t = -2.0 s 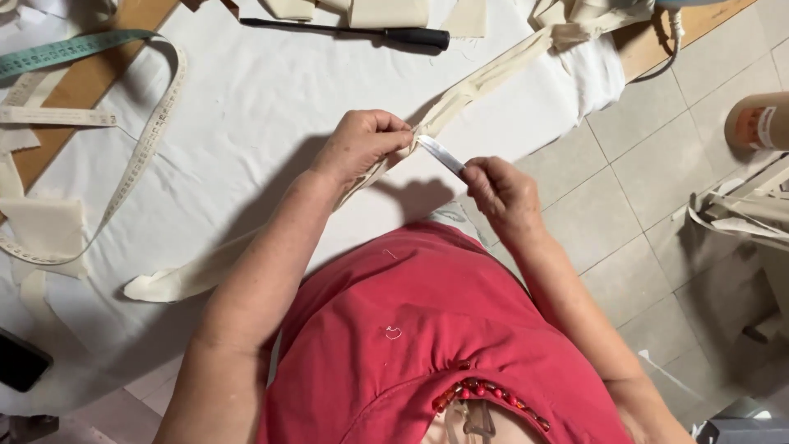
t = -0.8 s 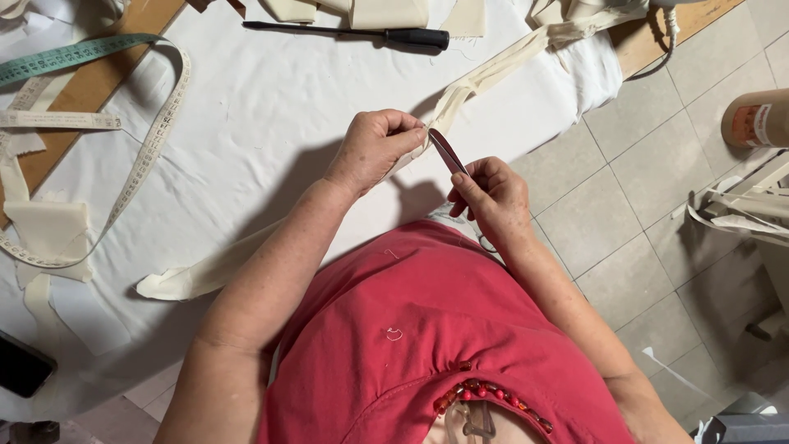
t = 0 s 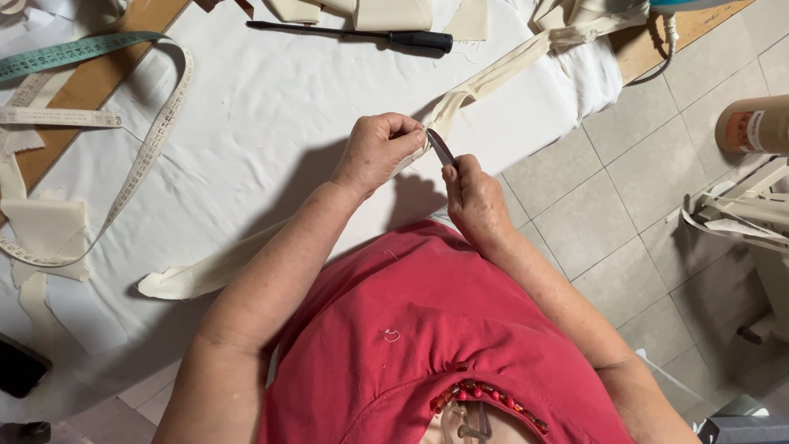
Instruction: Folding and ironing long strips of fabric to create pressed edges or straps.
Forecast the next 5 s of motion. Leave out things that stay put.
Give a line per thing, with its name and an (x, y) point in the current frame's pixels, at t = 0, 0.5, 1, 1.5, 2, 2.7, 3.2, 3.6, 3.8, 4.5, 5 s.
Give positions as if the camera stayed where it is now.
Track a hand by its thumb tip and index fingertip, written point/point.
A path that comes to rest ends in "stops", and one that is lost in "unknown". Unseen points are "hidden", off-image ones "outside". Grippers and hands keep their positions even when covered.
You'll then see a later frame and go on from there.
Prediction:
long cream fabric strip: (423, 143) (434, 151) (438, 153) (431, 156) (428, 157) (426, 155) (435, 156) (436, 158) (436, 160) (435, 165) (434, 174)
all-silver scissors: (457, 175) (471, 161) (461, 167) (461, 168) (459, 166) (475, 156) (479, 157) (482, 169) (470, 173) (467, 173) (477, 168)
left hand: (426, 137)/(427, 134) (433, 149)/(432, 146) (436, 161)/(437, 159) (430, 153)/(432, 151) (426, 143)/(426, 141) (419, 148)/(421, 146) (444, 163)/(437, 149) (436, 158)/(439, 153) (438, 158)/(442, 154) (442, 162)/(442, 157) (438, 164)/(440, 159)
right hand: (448, 168)/(454, 176) (449, 157)/(456, 154) (445, 164)/(442, 169) (444, 154)/(446, 157) (441, 150)/(445, 153) (452, 130)/(464, 144) (455, 135)/(467, 143) (456, 147)/(461, 154) (440, 154)/(448, 163) (442, 156)/(447, 166) (446, 147)/(463, 153)

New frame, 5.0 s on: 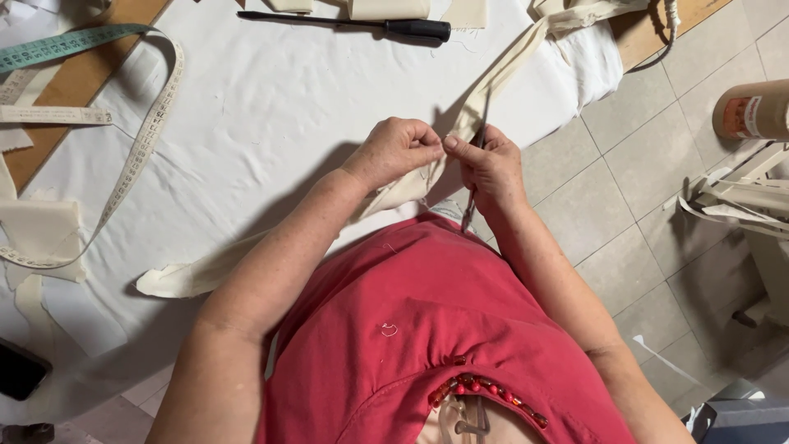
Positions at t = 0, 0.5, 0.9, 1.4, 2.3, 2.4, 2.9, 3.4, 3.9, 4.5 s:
long cream fabric strip: (434, 165) (426, 157) (427, 159) (428, 146) (449, 140) (447, 136) (432, 149) stops
all-silver scissors: (477, 158) (484, 149) (485, 148) (486, 145) (491, 144) (493, 144) (480, 153) (479, 154) (478, 152) (474, 163)
left hand: (437, 155)/(440, 149) (417, 146)/(413, 153) (412, 175)/(409, 154) (444, 156)/(425, 130) (450, 142)/(441, 142) (443, 136)/(439, 139) (430, 133)/(436, 119) (441, 151)/(435, 139) (429, 147)/(430, 140) (439, 147)/(443, 141)
right hand: (446, 137)/(463, 143) (463, 128)/(470, 127) (471, 126)/(476, 124) (468, 118)/(474, 122) (470, 114)/(475, 122) (473, 120)/(476, 121) (445, 141)/(457, 138) (445, 143)/(458, 138) (445, 143)/(456, 133) (433, 142)/(441, 150)

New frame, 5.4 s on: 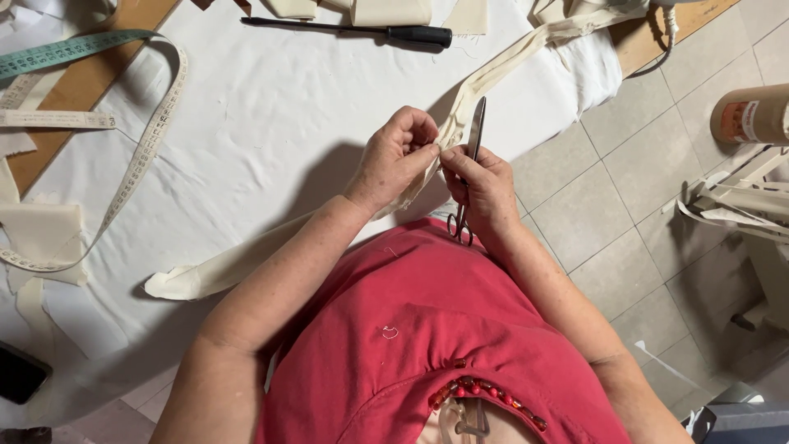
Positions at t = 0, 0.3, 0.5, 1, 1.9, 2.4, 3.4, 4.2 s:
long cream fabric strip: (435, 157) (434, 158) (435, 154) (426, 148) (436, 127) (425, 147) (456, 143) (448, 144)
all-silver scissors: (470, 169) (465, 168) (475, 166) (490, 153) (523, 24) outside stops
teal and white steam iron: hidden outside outside outside outside outside outside (594, 197)
left hand: (436, 150)/(438, 135) (433, 155)/(441, 149) (435, 161)/(438, 152) (430, 159)/(431, 128) (421, 128)/(420, 116) (409, 150)/(412, 134) (448, 150)/(440, 135) (453, 147)/(440, 124)
right hand: (444, 153)/(451, 159) (443, 152)/(448, 158) (460, 131)/(455, 145) (466, 121)/(477, 135) (486, 16)/outside (465, 121)/(452, 104) outside (564, 166)/(560, 111)

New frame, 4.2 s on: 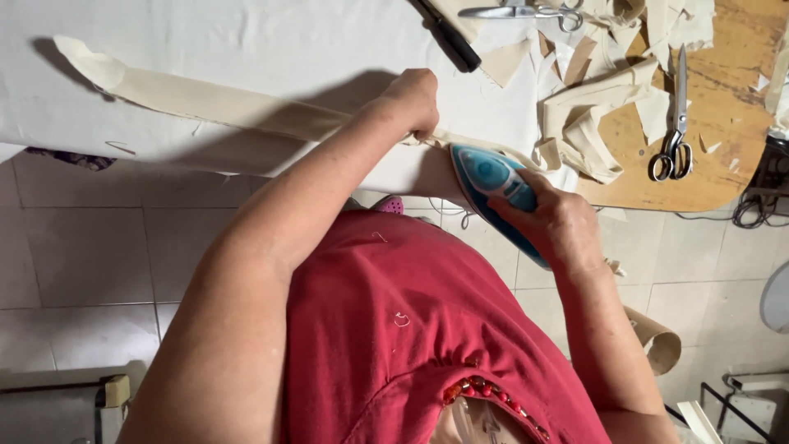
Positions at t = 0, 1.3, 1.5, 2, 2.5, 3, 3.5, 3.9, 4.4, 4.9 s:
long cream fabric strip: (419, 137) (417, 130) (416, 130) (390, 127) (370, 115) (376, 119) (375, 121) (374, 117) (371, 114) (367, 111)
teal and white steam iron: (505, 197) (507, 174) (501, 173) (494, 168) (488, 162) (481, 154) (476, 152) (475, 158) (458, 151) (444, 147)
left hand: (421, 141)/(424, 117) (417, 134)/(422, 99) (416, 135)/(423, 98) (377, 138)/(362, 92) (254, 71)/(238, 78) (378, 144)/(368, 123) (386, 132)/(380, 116) (372, 124)/(377, 112) (368, 109)/(365, 112) (366, 107)/(365, 112)
right hand: (494, 202)/(517, 164) (495, 174)/(506, 139) (489, 170)/(500, 136) (478, 166)/(489, 132) (476, 164)/(485, 129) (468, 158)/(481, 123) (469, 159)/(477, 123) (465, 163)/(472, 133) (453, 164)/(462, 127) (440, 160)/(451, 123)

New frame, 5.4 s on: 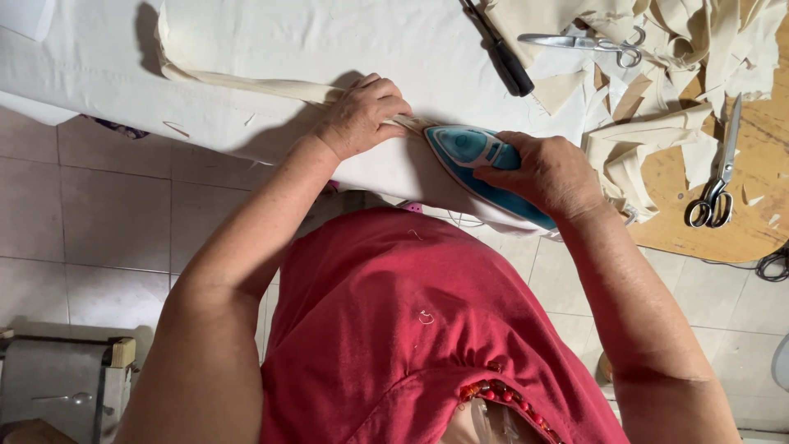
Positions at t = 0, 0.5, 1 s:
long cream fabric strip: (401, 120) (397, 121) (383, 118)
teal and white steam iron: (491, 170) (480, 165) (463, 161)
left hand: (405, 135)/(408, 114) (403, 120)/(398, 117) (372, 112)/(369, 115)
right hand: (478, 174)/(489, 142) (469, 172)/(481, 135) (451, 165)/(464, 130)

